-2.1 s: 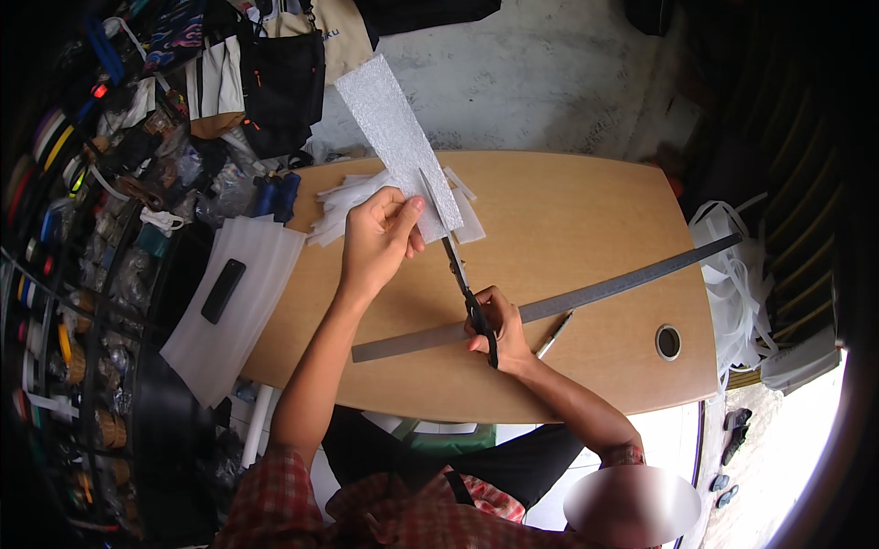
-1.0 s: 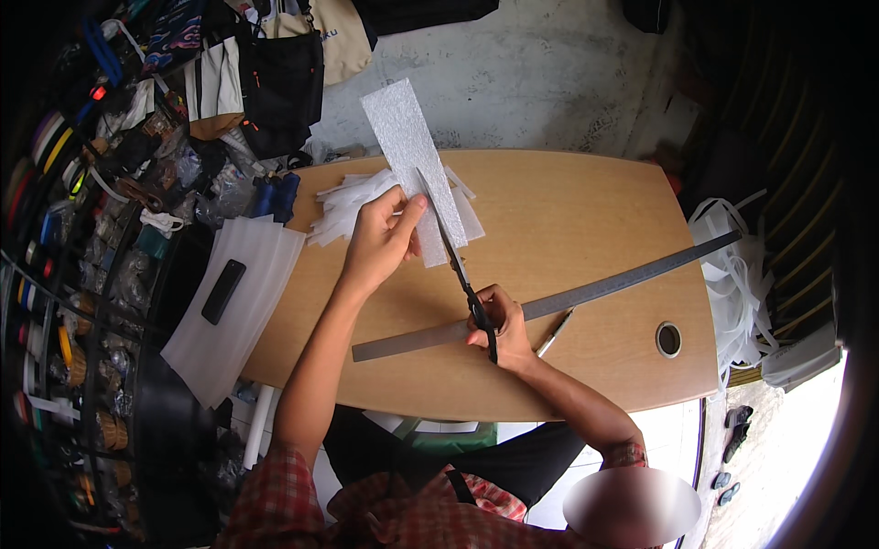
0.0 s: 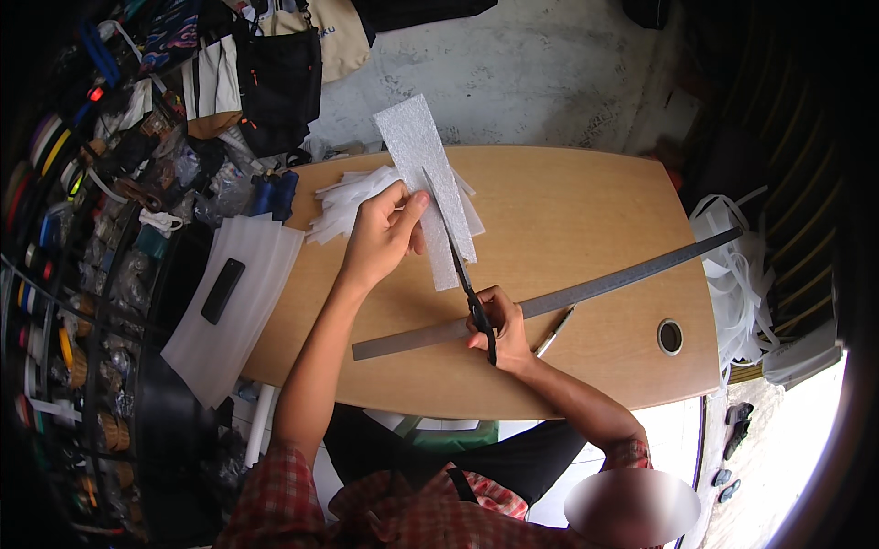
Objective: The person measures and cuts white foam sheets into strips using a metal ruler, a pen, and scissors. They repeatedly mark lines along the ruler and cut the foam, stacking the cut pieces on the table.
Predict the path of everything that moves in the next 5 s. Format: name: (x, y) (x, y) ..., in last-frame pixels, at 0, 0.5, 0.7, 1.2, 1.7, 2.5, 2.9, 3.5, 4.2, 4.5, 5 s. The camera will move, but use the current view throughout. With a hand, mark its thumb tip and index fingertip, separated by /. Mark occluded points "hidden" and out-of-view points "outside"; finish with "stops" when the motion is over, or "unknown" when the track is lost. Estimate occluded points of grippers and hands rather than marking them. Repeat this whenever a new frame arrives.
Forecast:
black scissors: (464, 280) (465, 279) (464, 280) (464, 278) (464, 277) (461, 281) (460, 281) (484, 261) (513, 235) (514, 234) (510, 240)
medium-length white foam piece: (427, 189) (429, 195) (427, 200) (436, 218) (439, 225) (436, 244) (428, 259) (439, 283) (361, 251) stops
short white foam rectangle: (471, 215) (471, 215) (471, 215) (471, 215) (471, 215) (471, 215) (471, 215) (471, 215) (471, 215) (463, 211) (445, 233)
left hand: (425, 196)/(428, 208) (416, 186)/(419, 202) (415, 186)/(424, 190) (427, 201)/(432, 210) (426, 194)/(421, 214) (421, 195)/(427, 205) (425, 211)/(425, 228) (449, 256)/(444, 246) (387, 251)/(392, 229) (461, 214)/(438, 214) (450, 245)/(441, 243)
right hand: (458, 344)/(476, 310) (458, 342)/(477, 306) (457, 344)/(477, 308) (454, 340)/(476, 307) (457, 339)/(475, 307) (463, 340)/(472, 306) (459, 338)/(471, 306) (475, 301)/(493, 287) (499, 267)/(518, 260) (500, 267)/(519, 259) (503, 280)/(513, 267)

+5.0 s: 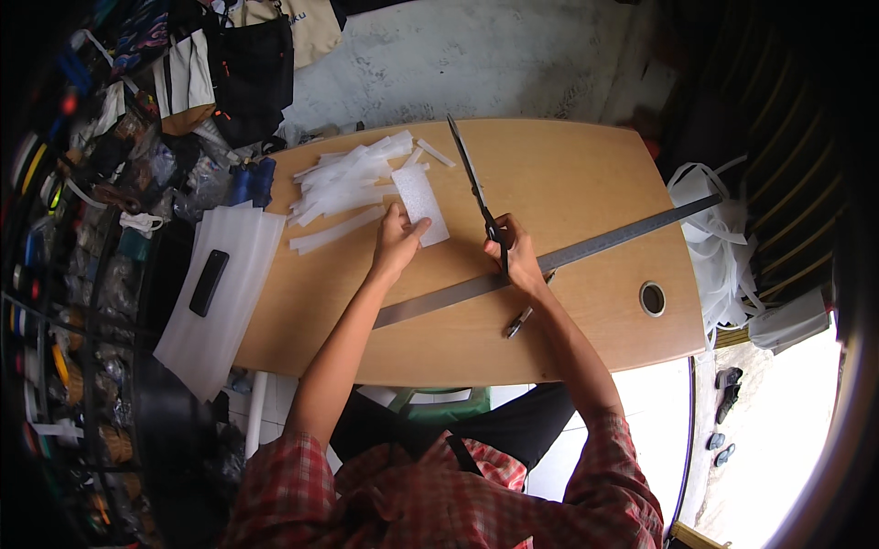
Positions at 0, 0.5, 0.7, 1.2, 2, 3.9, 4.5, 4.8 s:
black scissors: (485, 210) (464, 399) (453, 406) (446, 403) (449, 399) (435, 371) (420, 296) (411, 292)
short white foam rectangle: (420, 205) (366, 307) (369, 299) (368, 296) (383, 301) (438, 336) (383, 253) (349, 261)
left hand: (426, 219)/(418, 217) (396, 328)/(393, 325) (406, 323)/(401, 325) (405, 321)/(396, 331) (415, 317)/(410, 331) (413, 294)/(415, 303) (380, 232)/(385, 245) (363, 236)/(368, 249)
right hand: (481, 248)/(490, 237) (470, 452)/(474, 422) (447, 466)/(466, 426) (430, 461)/(457, 417) (433, 454)/(458, 423) (415, 412)/(443, 400) (409, 351)/(439, 333) (406, 344)/(431, 325)

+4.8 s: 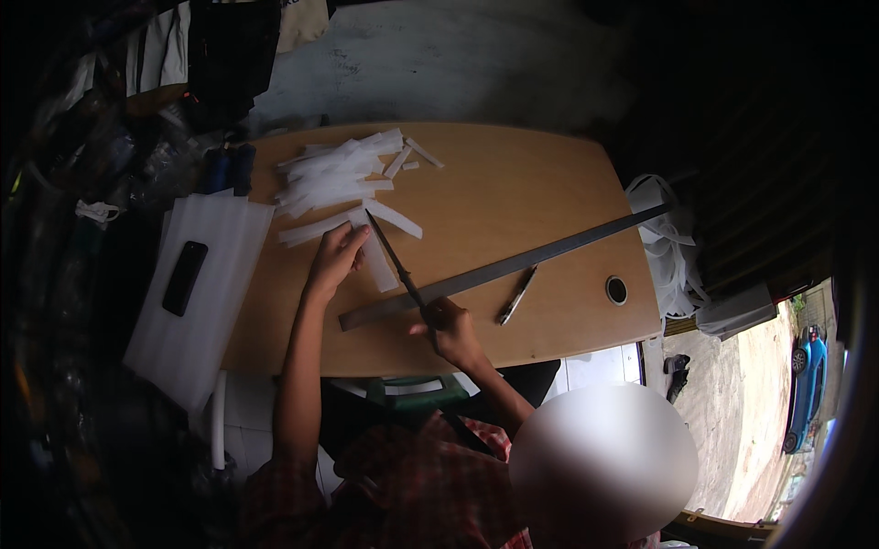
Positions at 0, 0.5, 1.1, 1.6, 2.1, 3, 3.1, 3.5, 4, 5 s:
black scissors: (408, 283) (431, 280) (455, 333) (459, 337) (454, 344) (503, 219) (493, 210) (490, 202) (501, 208) (501, 208)
short white foam rectangle: (374, 250) (348, 231) (347, 234) (351, 196) (355, 189) (359, 195) (359, 195) hidden hidden hidden
left hand: (367, 227)/(369, 241) (342, 201)/(347, 203) (343, 194)/(345, 198) (335, 175)/(332, 189) (344, 178)/(331, 176) (395, 267)/(398, 246) (413, 295)/(415, 275) (422, 308)/(426, 289) (500, 340)/(513, 324) (501, 336)/(499, 323)
right hand: (404, 333)/(427, 314) (434, 317)/(445, 310) (459, 364)/(466, 354) (459, 371)/(469, 366) (452, 377)/(464, 368) (508, 254)/(525, 234) (504, 244)/(518, 224) (507, 228)/(509, 211) (618, 236)/(619, 235) (643, 239)/(636, 247)

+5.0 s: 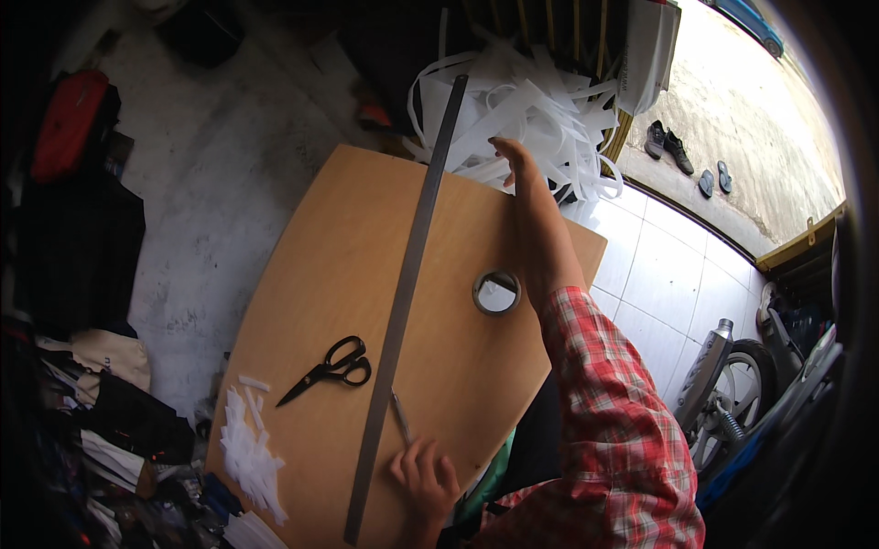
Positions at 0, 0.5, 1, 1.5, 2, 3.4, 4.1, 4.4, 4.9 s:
long white foam strip: hidden hidden (547, 37) outside (311, 261) (348, 484) (321, 485) (340, 473) (311, 491)
long white foam strip: hidden hidden hidden hidden (323, 218) (333, 446) (374, 503) (383, 522) (371, 528)
left hand: (444, 457)/(432, 446) (445, 455)/(434, 443) (447, 452)/(437, 437) (447, 447)/(437, 434) (417, 462)/(406, 449) (350, 507)/(372, 490) (330, 503)/(339, 494) (352, 493)/(358, 483) (320, 499)/(331, 485)
right hand: (485, 137)/(494, 146) (505, 117)/(514, 117) (522, 41)/(529, 36) outside (401, 316)/(373, 268) (393, 517)/(388, 494) (354, 444)/(358, 418) (381, 467)/(382, 450) (412, 524)/(360, 513)

